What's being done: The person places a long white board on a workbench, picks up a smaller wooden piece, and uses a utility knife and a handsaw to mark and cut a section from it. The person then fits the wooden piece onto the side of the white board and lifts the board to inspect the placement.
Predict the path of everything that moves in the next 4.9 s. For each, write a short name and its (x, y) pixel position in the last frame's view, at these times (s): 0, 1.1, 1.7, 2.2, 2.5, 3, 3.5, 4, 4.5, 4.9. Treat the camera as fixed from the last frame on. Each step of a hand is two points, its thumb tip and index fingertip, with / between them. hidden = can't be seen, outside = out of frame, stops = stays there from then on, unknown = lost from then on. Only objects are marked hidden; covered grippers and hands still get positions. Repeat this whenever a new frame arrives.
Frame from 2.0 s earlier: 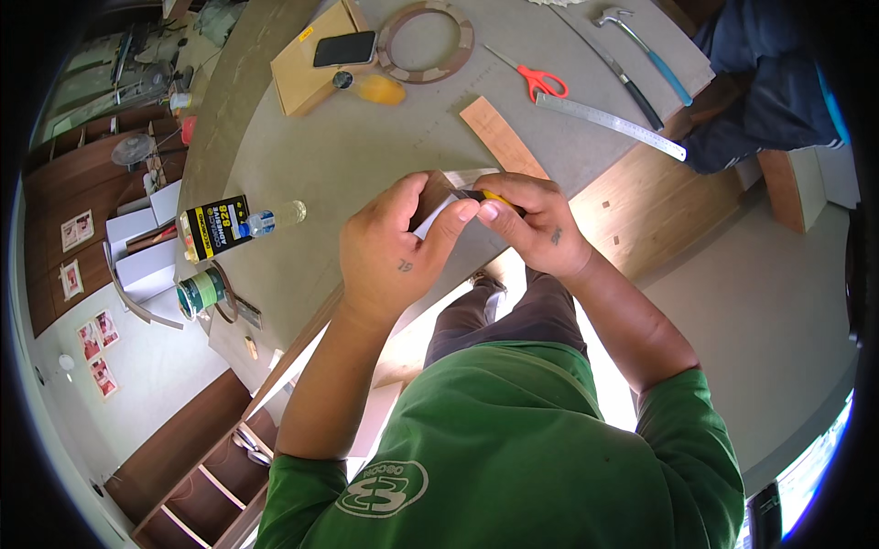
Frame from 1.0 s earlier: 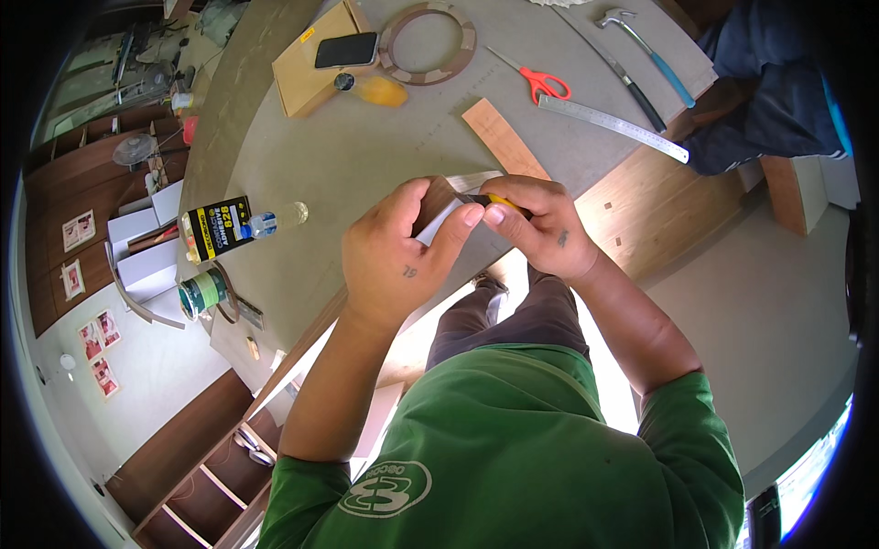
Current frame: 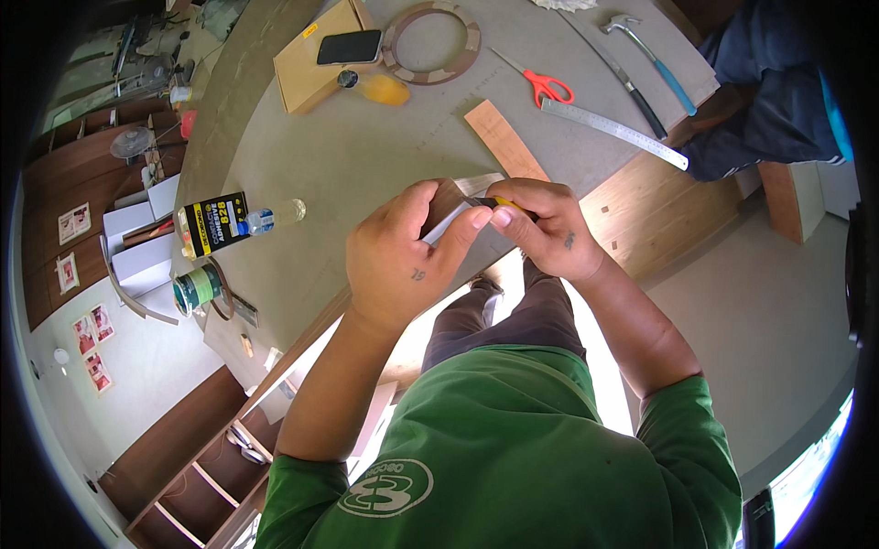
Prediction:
yellow utility knife: (505, 203) (492, 202) (486, 199) (484, 199) (487, 200) (496, 207) (488, 201) (505, 185) (569, 174) (586, 156)
left hand: (479, 208)/(446, 201) (483, 209)/(447, 197) (478, 203)/(444, 204) (473, 199)/(444, 203) (471, 197)/(444, 198) (486, 209)/(446, 200) (469, 197)/(446, 199) (472, 205)/(445, 191) (462, 202)/(462, 186) (460, 201)/(462, 179)
right hand: (493, 211)/(515, 222) (495, 212)/(493, 205) (489, 209)/(483, 197) (484, 205)/(487, 204) (483, 204)/(486, 203) (489, 207)/(499, 198) (483, 203)/(500, 203) (509, 174)/(513, 187) (554, 174)/(558, 175) (563, 159)/(560, 140)

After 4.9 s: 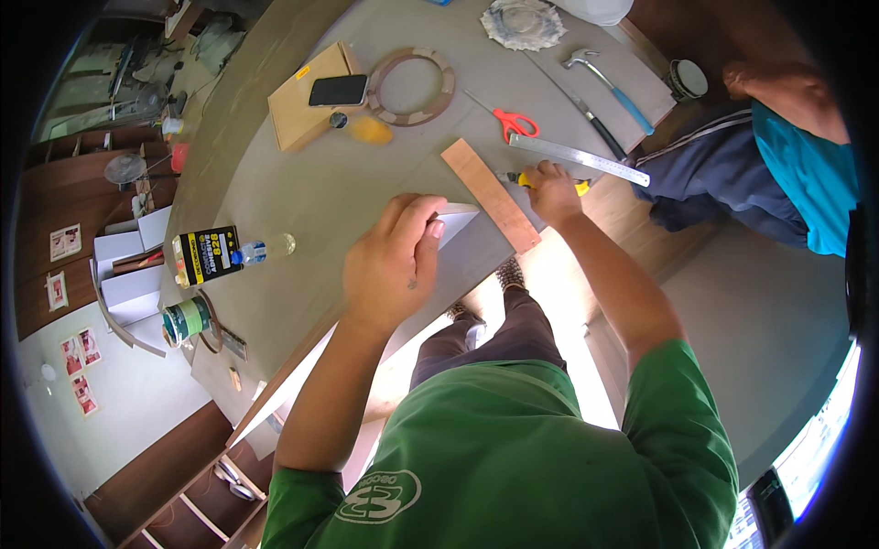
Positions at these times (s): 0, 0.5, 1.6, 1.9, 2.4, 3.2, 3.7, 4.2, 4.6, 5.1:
long white board with wood-grain edge: (321, 334) (322, 339) (328, 338) (354, 319) (364, 319) (363, 316) (355, 314) stops
yellow utility knife: (549, 183) (539, 164) stops
long metal file with black handle: (582, 108) (582, 108) (540, 286) (530, 336) (524, 364) (496, 336) (486, 305) (478, 300) (485, 302) (492, 274)
left hand: (436, 222)/(437, 204) (446, 234)/(429, 206) (459, 273)/(457, 240) (472, 281)/(469, 251) (470, 284)/(477, 268) (474, 281)/(472, 253) (460, 276)/(475, 253) (459, 274)/(474, 252) (473, 274)/(476, 246) (470, 272)/(476, 239)
right hand: (532, 188)/(528, 172) (559, 140)/(564, 120) (575, 321)/(557, 272) (569, 361)/(551, 276) (570, 387)/(545, 301) (536, 349)/(511, 272) (522, 317)/(503, 250) (522, 314)/(501, 244) (520, 312)/(498, 245) (524, 285)/(504, 226)

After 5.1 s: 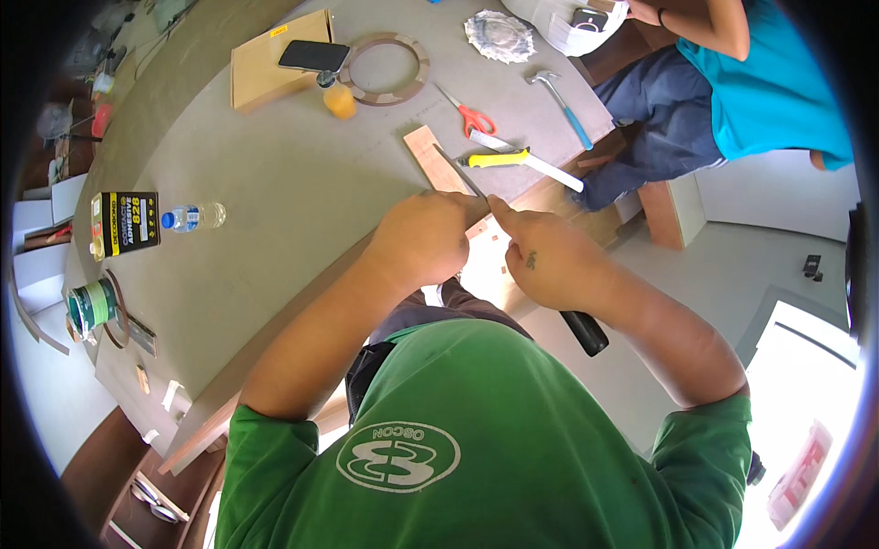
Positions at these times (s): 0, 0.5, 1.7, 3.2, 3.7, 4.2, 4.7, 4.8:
long white board with wood-grain edge: (327, 280) (331, 270) (303, 326) (301, 309) stops
long metal file with black handle: (505, 231) (547, 262) (519, 225) (495, 217) (500, 224) (477, 203) (487, 219) (473, 205)
left hand: (459, 238)/(462, 209) (462, 209)/(476, 192) (436, 201)/(414, 182) (435, 193)/(409, 195) stops
right hand: (515, 249)/(497, 197) (552, 270)/(539, 248) (519, 230)/(516, 181) (495, 224)/(476, 194) (499, 229)/(482, 199) (475, 206)/(459, 179) (487, 225)/(469, 198) (467, 203)/(452, 174)

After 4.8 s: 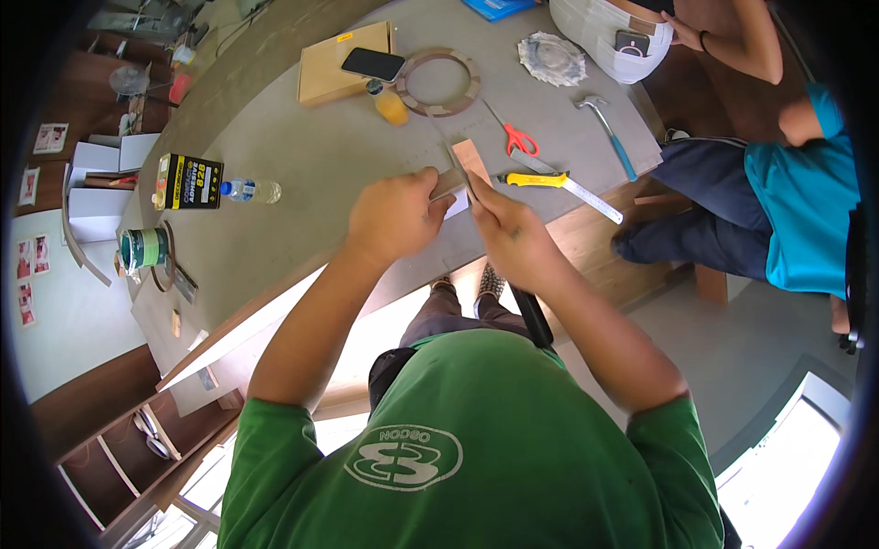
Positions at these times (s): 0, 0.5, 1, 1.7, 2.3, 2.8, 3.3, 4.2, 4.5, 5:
long white board with wood-grain edge: (308, 279) (292, 294) (320, 281) (350, 263) (335, 274) (278, 319) (304, 311) (255, 320) (259, 323) (261, 315)
long metal file with black handle: (483, 214) (573, 283) (574, 309) (517, 215) (503, 174) (493, 189) stops
left hand: (447, 203)/(422, 200) (450, 184)/(419, 188) (447, 162)/(430, 173) (342, 264)/(308, 265) (356, 262)/(318, 266) (346, 272)/(334, 248) (207, 332)/(192, 325) (168, 385)/(170, 383) (166, 390)/(173, 384) (155, 371)/(150, 369)
right hand: (474, 210)/(468, 183) (572, 269)/(567, 252) (573, 300)/(571, 289) (527, 231)/(526, 215) (515, 203)/(510, 173) (496, 170)/(493, 160) (521, 145)/(527, 129) (522, 156)/(520, 146) (512, 194)/(507, 160) (486, 216)/(500, 174)

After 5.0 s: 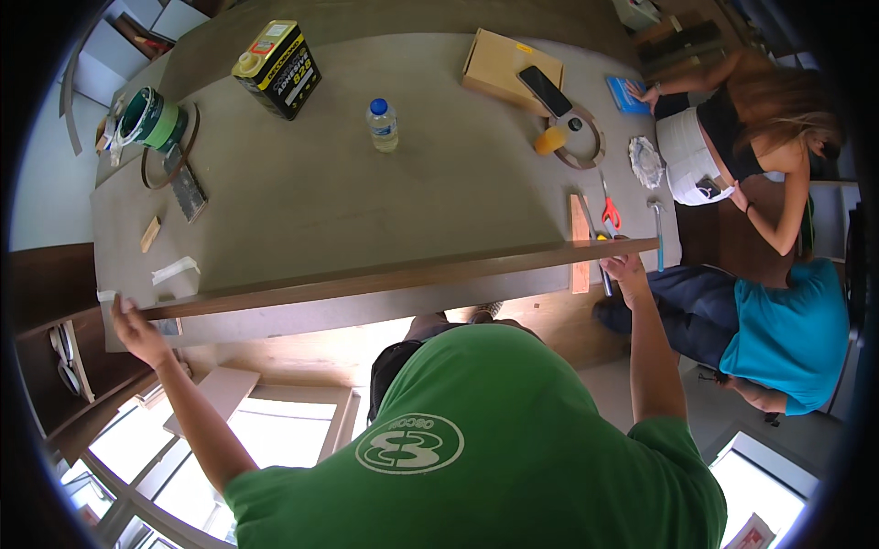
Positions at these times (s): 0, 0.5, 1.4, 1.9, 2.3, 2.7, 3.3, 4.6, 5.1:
long white board with wood-grain edge: (391, 280) (433, 283) (562, 234) (490, 283) (456, 294) (439, 300) (432, 294) (506, 257) (586, 258)
left hand: (128, 300)/(116, 293) (420, 303)/(378, 276) (485, 250)/(383, 204) (471, 197)/(432, 188) (442, 229)/(409, 223) (412, 236)/(390, 230) (401, 239)/(381, 226) (424, 254)/(463, 220) (590, 222)/(609, 199)
right hand: (601, 262)/(613, 236) (590, 255)/(602, 234) (542, 302)/(521, 278) (545, 337)/(526, 326) (505, 357)/(491, 355) (475, 355)/(467, 354) (476, 351)/(470, 348) (618, 272)/(618, 264) (625, 236)/(631, 208)

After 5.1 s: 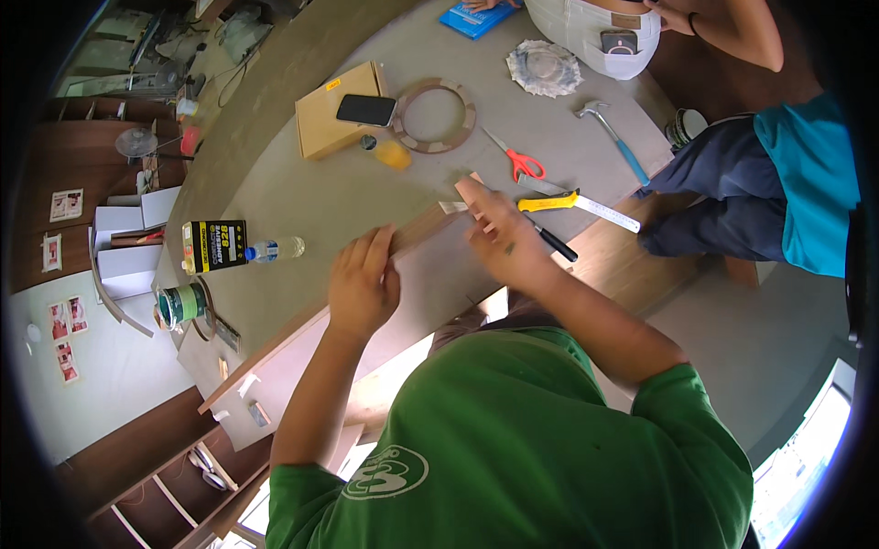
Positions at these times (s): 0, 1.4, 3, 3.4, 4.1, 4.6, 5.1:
long white board with wood-grain edge: (385, 309) (334, 317) (355, 302) (349, 299) stops
long metal file with black handle: (538, 231) (563, 244) (503, 296) (495, 285) (495, 277) (503, 299) (491, 277)
left hand: (388, 260)/(388, 225) (443, 262)/(451, 222) (472, 280)/(474, 257) (468, 276)/(472, 256) stops
right hand: (469, 229)/(466, 187) (557, 261)/(552, 250) (508, 312)/(514, 260) (502, 298)/(509, 249) (500, 285)/(507, 241) (504, 307)/(509, 260) (497, 283)/(497, 238)

